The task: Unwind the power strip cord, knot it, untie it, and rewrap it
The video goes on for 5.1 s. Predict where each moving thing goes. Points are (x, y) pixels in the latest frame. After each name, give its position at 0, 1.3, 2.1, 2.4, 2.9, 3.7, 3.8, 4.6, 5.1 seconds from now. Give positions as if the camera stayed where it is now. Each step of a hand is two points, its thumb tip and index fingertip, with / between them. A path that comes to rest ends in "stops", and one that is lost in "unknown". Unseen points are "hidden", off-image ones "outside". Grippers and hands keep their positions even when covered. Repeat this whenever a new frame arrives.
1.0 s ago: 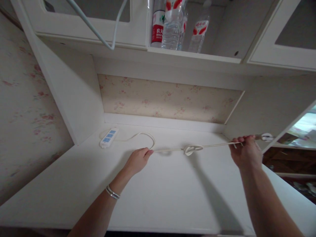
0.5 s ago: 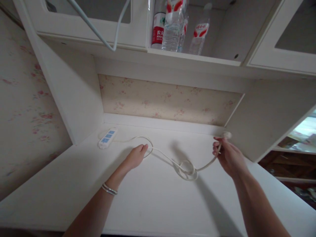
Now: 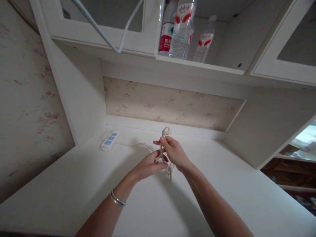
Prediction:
left hand: (167, 163)/(169, 157) (153, 151)/(154, 151) (152, 150)/(151, 154) (159, 156)/(152, 159) (155, 153)/(156, 155) (155, 151)/(151, 161) (152, 145)/(151, 155) (158, 159)/(159, 163) (155, 154)/(158, 149)
right hand: (161, 138)/(160, 144) (161, 156)/(165, 144) (201, 163)/(205, 170) (215, 182)/(206, 183) (176, 166)/(180, 175) (251, 143)/(246, 148) (235, 144)/(231, 147) (158, 144)/(160, 153) (162, 161)/(158, 163)

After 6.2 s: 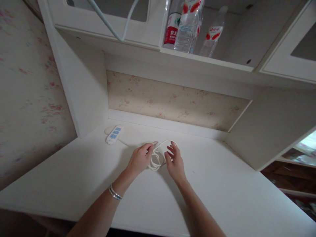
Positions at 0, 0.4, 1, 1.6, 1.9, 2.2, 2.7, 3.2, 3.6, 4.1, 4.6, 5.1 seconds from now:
white power strip with blue sockets and cord: (115, 134) (115, 134) (116, 134) (115, 133) (113, 133) (112, 133) (119, 136) (124, 146) (122, 148) (123, 147) (124, 145) (119, 141)
left hand: (152, 148)/(155, 147) (160, 157)/(163, 157) (148, 144)/(146, 149) (147, 141)/(145, 147) (150, 150)/(153, 149) (148, 153)/(150, 155) (144, 144)/(145, 146) (154, 147)/(157, 152) (156, 154)/(155, 160) (151, 146)/(151, 147) (159, 154)/(158, 163) (148, 143)/(143, 150)
right hand: (167, 154)/(171, 143) (162, 158)/(158, 156) (191, 169)/(195, 179) (194, 216)/(185, 215) (171, 179)/(176, 188) (228, 130)/(224, 135) (222, 139)/(220, 143) (156, 145)/(155, 152) (153, 142)/(155, 150) (162, 157)/(164, 145) (158, 162)/(156, 169) (183, 174)/(179, 177)

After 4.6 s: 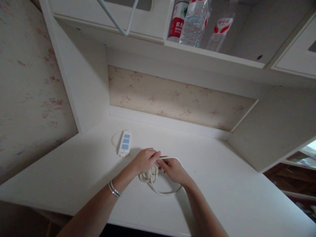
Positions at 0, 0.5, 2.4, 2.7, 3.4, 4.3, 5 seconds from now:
white power strip with blue sockets and cord: (125, 143) (120, 138) (106, 144) (107, 144) (121, 150) (126, 149) (124, 147)
left hand: (161, 153)/(159, 162) (149, 141)/(144, 148) (138, 145)/(137, 149) (142, 141)/(141, 142) (157, 160)/(158, 159) (154, 153)/(158, 149) (148, 144)/(150, 145)
right hand: (159, 161)/(157, 168) (185, 174)/(181, 176) unknown

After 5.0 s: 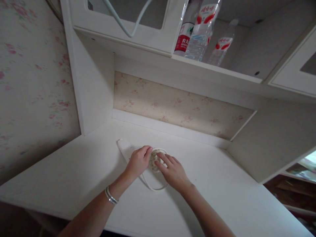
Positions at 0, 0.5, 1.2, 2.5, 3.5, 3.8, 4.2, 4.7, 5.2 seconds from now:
white power strip with blue sockets and cord: (127, 151) (126, 147) (125, 143) (132, 153) (134, 151) (133, 150) (131, 149) (131, 152) (133, 151)
left hand: (152, 149)/(153, 150) (151, 148)/(150, 156) (145, 142)/(140, 152) (162, 167)/(162, 170) (160, 160)/(161, 156) (154, 162)/(157, 158) (152, 161)/(153, 155) (156, 159)/(155, 162) (158, 161)/(162, 157)
right hand: (164, 169)/(155, 165) (180, 149)/(179, 155) (249, 169)/(253, 178) (175, 145)/(178, 147) (159, 162)/(163, 156) (165, 164)/(168, 160) (171, 164)/(167, 163) (159, 168)/(169, 155) unknown

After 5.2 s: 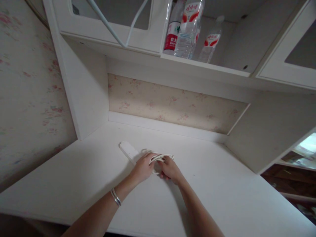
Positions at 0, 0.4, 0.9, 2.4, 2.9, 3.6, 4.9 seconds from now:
white power strip with blue sockets and cord: (130, 152) (134, 152) (134, 150) (129, 154) (121, 149) (109, 138) (107, 140)
left hand: (155, 160)/(159, 156) (156, 166)/(162, 154) (155, 173)/(160, 156) (125, 162)/(135, 152) (116, 156)/(121, 145) (111, 141)/(117, 135) (156, 170)/(157, 173)

